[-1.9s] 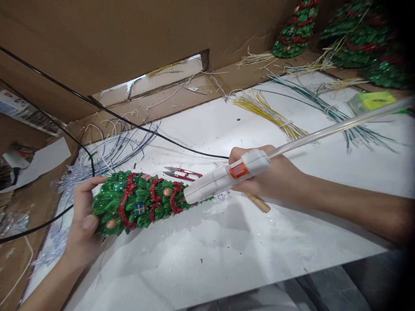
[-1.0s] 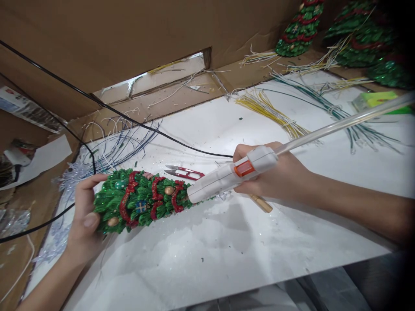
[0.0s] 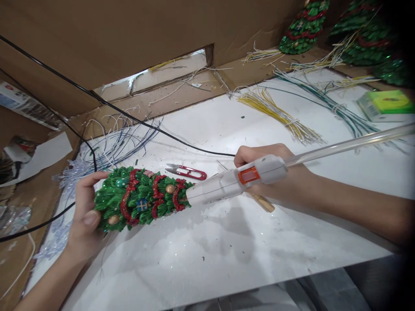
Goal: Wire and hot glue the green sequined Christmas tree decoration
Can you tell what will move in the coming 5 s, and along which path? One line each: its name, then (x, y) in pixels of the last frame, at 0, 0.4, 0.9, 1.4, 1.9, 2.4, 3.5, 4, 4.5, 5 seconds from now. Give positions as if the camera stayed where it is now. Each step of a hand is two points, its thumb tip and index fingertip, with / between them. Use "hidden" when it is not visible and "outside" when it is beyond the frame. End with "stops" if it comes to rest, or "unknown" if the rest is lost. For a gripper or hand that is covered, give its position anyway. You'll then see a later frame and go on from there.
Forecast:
green Christmas tree decoration with red garland: (145, 198) (145, 198) (145, 198) (145, 198) (146, 198) (146, 198) (150, 197) (150, 198) (152, 192) (148, 198)
white hot glue gun: (241, 178) (240, 177) (240, 176) (241, 175) (241, 174) (243, 173) (254, 128) (238, 131) (237, 134) (221, 133)
wooden-handled awl: (260, 200) (260, 200) (260, 200) (260, 200) (260, 200) (260, 200) (260, 200) (260, 200) (260, 200) (242, 191)
left hand: (97, 214)/(106, 177) (98, 212)/(108, 176) (97, 213)/(107, 176) (98, 213)/(106, 176) (95, 214)/(107, 177) (103, 209)/(108, 177) (100, 208)/(112, 177) (106, 205)/(113, 177) (109, 192)/(119, 168) (103, 190)/(117, 172)
right hand: (240, 181)/(247, 175) (242, 182)/(247, 176) (243, 181)/(246, 176) (241, 180)/(246, 175) (244, 179)/(242, 176) (244, 179)/(248, 173) (246, 148)/(262, 149) (255, 128)/(248, 124) (253, 130)/(244, 128) (246, 191)/(261, 197)

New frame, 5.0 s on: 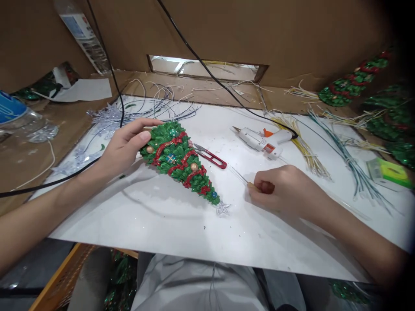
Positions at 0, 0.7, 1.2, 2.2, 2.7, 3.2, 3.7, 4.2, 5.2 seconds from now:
wooden-handled awl: (254, 187) (214, 166) (212, 163) (213, 161) (214, 161) (219, 159) (219, 160) (218, 161) (222, 163)
left hand: (151, 133)/(161, 127) (151, 135)/(161, 132) (148, 138)/(163, 123) (149, 137)/(165, 125) (148, 138)/(165, 125) (145, 141)/(163, 124) (149, 137)/(165, 125) stops
right hand: (254, 190)/(266, 198) (206, 175)/(220, 170) (201, 174)/(223, 167) unknown

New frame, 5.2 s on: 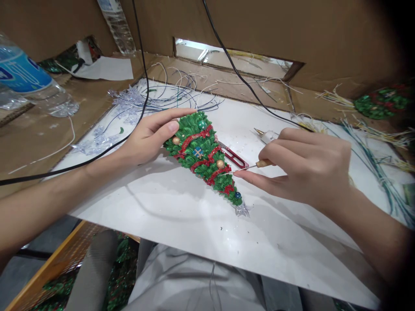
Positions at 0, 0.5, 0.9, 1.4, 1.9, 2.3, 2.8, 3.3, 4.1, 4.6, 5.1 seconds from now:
wooden-handled awl: (261, 164) (261, 165) (258, 161) (254, 162) (252, 165) (248, 172) (250, 178) (256, 196) (255, 210) (253, 215) (258, 208)
right hand: (238, 175)/(267, 167) (237, 174)/(271, 171) (235, 173)/(267, 166) (241, 166)/(259, 161) (238, 170)/(266, 169) (238, 174)/(265, 175) (259, 175)/(259, 183) (260, 201)/(256, 202) (253, 215)/(247, 208) (252, 216)/(248, 217) (259, 211)/(255, 213)

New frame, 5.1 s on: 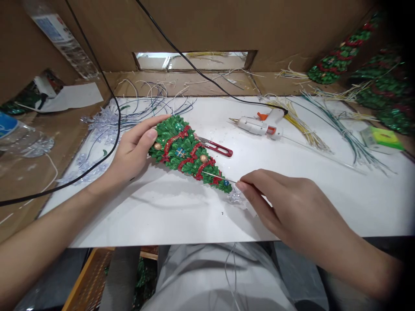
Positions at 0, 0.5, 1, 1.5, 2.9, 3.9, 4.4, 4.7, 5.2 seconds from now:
wooden-handled awl: (245, 185) (245, 177) (244, 162) (245, 162) (240, 166) (232, 160) (231, 161) (237, 162) (238, 163)
right hand: (246, 187)/(245, 191) (242, 180)/(243, 182) (236, 165)/(239, 161) (237, 166)/(239, 160) (233, 170)/(235, 168) (228, 163)/(232, 161) (227, 159)/(241, 161) (232, 165)/(235, 161) (230, 165)/(234, 162)

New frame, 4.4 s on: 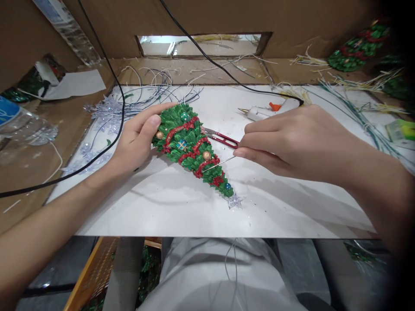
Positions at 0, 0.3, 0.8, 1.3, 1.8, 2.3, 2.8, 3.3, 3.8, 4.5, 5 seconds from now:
wooden-handled awl: (241, 153) (248, 154) (249, 156) (248, 156) (247, 158) (247, 163) (247, 165) (246, 164) (248, 162) (247, 163) (248, 165)
right hand: (238, 151)/(252, 154) (242, 157)/(245, 153) (241, 157)/(244, 154) (242, 158)/(242, 155) (237, 161)/(243, 161) (240, 167)/(244, 168) (241, 168)/(244, 172) (239, 169)/(245, 169) (240, 169)/(245, 166) (240, 169)/(248, 168) (236, 172)/(244, 167)

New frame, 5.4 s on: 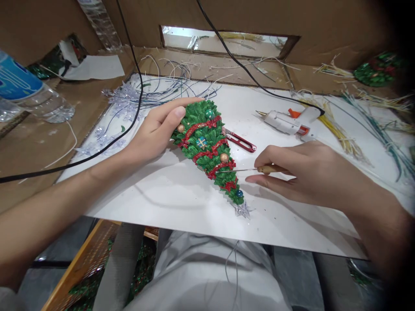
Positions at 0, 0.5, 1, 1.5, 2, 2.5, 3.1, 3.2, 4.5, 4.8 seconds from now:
green Christmas tree decoration with red garland: (207, 145) (207, 146) (210, 143) (210, 143) (219, 141) stops
wooden-handled awl: (266, 168) (261, 170) (253, 175) (268, 170) (277, 148) (262, 163) (263, 167) (264, 167) (268, 163) (276, 156)
left hand: (184, 108)/(203, 103) (184, 107)/(204, 103) (187, 109)/(205, 101) (188, 112)/(201, 101) (191, 123)/(187, 85) (206, 162)/(211, 158) (202, 158)/(208, 159) (202, 158)/(207, 159) (208, 163)/(210, 167) (203, 161)/(204, 164)
right hand: (253, 176)/(263, 174) (254, 175)/(267, 177) (251, 175)/(261, 178) (255, 173)/(259, 173) (265, 151)/(261, 154) (258, 161)/(251, 167) (249, 170)/(252, 171) (250, 168)/(252, 170) (265, 161)/(268, 169) (274, 153)/(276, 160)

